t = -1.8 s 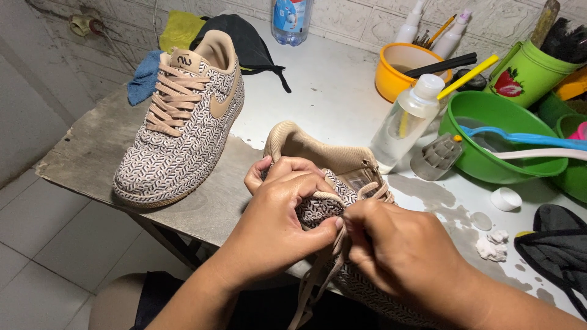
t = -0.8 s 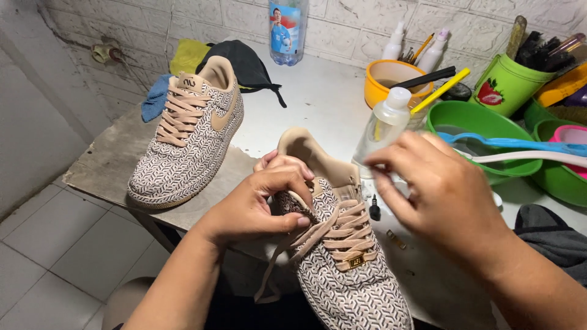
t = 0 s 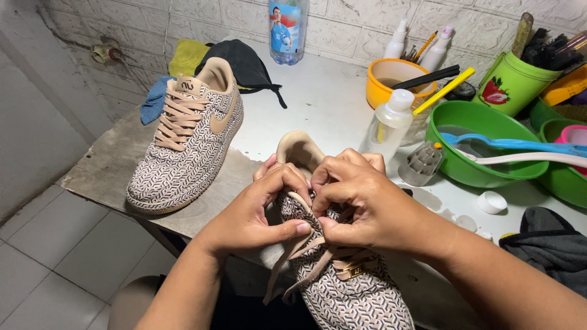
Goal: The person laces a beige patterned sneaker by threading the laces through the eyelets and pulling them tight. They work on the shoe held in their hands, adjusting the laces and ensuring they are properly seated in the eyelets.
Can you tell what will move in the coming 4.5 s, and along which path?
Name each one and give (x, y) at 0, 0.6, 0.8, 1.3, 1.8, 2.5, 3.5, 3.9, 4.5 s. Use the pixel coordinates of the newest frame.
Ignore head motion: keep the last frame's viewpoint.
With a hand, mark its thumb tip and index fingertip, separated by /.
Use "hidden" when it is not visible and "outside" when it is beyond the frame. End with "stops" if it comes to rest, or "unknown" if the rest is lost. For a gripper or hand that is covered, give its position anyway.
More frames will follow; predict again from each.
beige patterned sneaker: (338, 246) (340, 247) (343, 253) (344, 248) (341, 255) (341, 262) (349, 259) stops
beige shoelace: (330, 249) (336, 245) (338, 247) (340, 243) (334, 244) (340, 248) (350, 251) (347, 254) (355, 226)
left hand: (308, 226)/(305, 203) (313, 252)/(306, 234) (313, 238)/(306, 235) (305, 239)/(303, 242) (301, 227)/(298, 229) (307, 227)/(307, 232) (314, 231)/(312, 240) (316, 217)/(313, 229) (321, 223)/(318, 228)
right hand: (319, 223)/(319, 222) (327, 215)/(316, 213) (324, 213)/(318, 215) (329, 206)/(321, 212) (334, 213)/(327, 207) (341, 208)/(338, 206) (363, 201)/(344, 175) (333, 225)/(330, 219) (430, 138)/(437, 123)

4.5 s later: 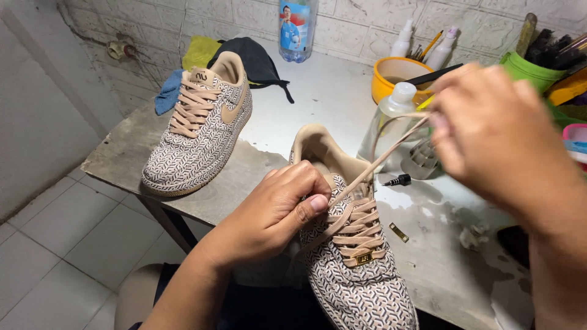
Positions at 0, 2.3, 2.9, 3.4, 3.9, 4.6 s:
beige patterned sneaker: (349, 235) (337, 235) (318, 233) (323, 227) (325, 219) (321, 220)
beige shoelace: (356, 211) (386, 186) (359, 210) (353, 224) (350, 243) (353, 237)
left hand: (323, 200)/(320, 207) (342, 184)/(335, 181) (343, 198)/(331, 197) (337, 206)/(333, 209) (332, 196)/(313, 208) (341, 192)/(334, 200)

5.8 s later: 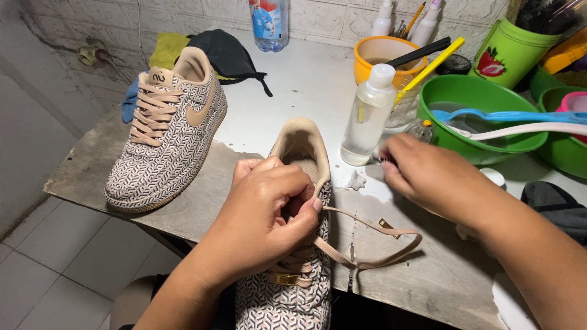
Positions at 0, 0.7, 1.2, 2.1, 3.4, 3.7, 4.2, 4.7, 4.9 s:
beige shoelace: (347, 261) (329, 255) (329, 258) (328, 257) (321, 262) (318, 261) (322, 258) (312, 256) (313, 257)
small black screwdriver tool: hidden (345, 208) (350, 208) (358, 209) (359, 216) (361, 213) stops
right hand: (383, 170)/(388, 163) (342, 215)/(337, 205) (328, 214)/(343, 221) (342, 215)/(336, 208) (340, 220)/(336, 212) (331, 223)/(329, 214) (349, 212)/(343, 205) (322, 230)/(321, 217) (337, 226)/(328, 209)

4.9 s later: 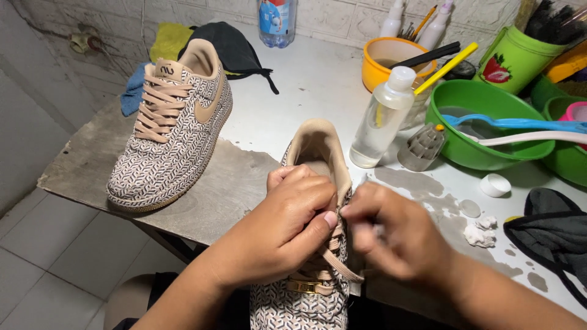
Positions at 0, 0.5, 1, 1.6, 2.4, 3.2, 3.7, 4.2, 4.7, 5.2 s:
beige patterned sneaker: (307, 233) (309, 231) (308, 232) (311, 241) (312, 241) (314, 243) (312, 232) stops
beige shoelace: (338, 264) (341, 266) (339, 264) (352, 264) (354, 264) (361, 270) (354, 266) (353, 265) (355, 265) (362, 270)
small black screwdriver tool: (386, 216) (385, 216) (381, 199) (378, 184) hidden (374, 177) (399, 222) (396, 221) (396, 220) (392, 213)
left hand: (338, 214)/(318, 225) (338, 216)/(319, 226) (340, 214)/(322, 227) (335, 209)/(331, 210) (340, 214)/(333, 215) (340, 189)/(318, 215) (350, 209)/(330, 215) (348, 214)/(331, 218) (346, 216)/(326, 222) (354, 228)/(331, 224)
right hand: (357, 232)/(348, 214) (366, 218)/(363, 212) (362, 228)/(351, 213) (378, 194)/(371, 180) (366, 224)/(358, 215) (377, 189)/(389, 181) (383, 228)/(369, 211) (379, 223)/(371, 213) (382, 225)/(378, 215) (388, 217)/(385, 208)

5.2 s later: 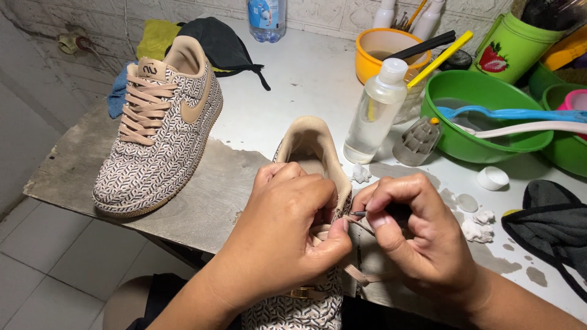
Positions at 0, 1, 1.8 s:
left hand: (344, 229)/(320, 226) (330, 226)/(324, 225) (335, 219)/(327, 216)
right hand: (378, 217)/(375, 207) (353, 238)/(346, 218) (362, 188)/(362, 177)

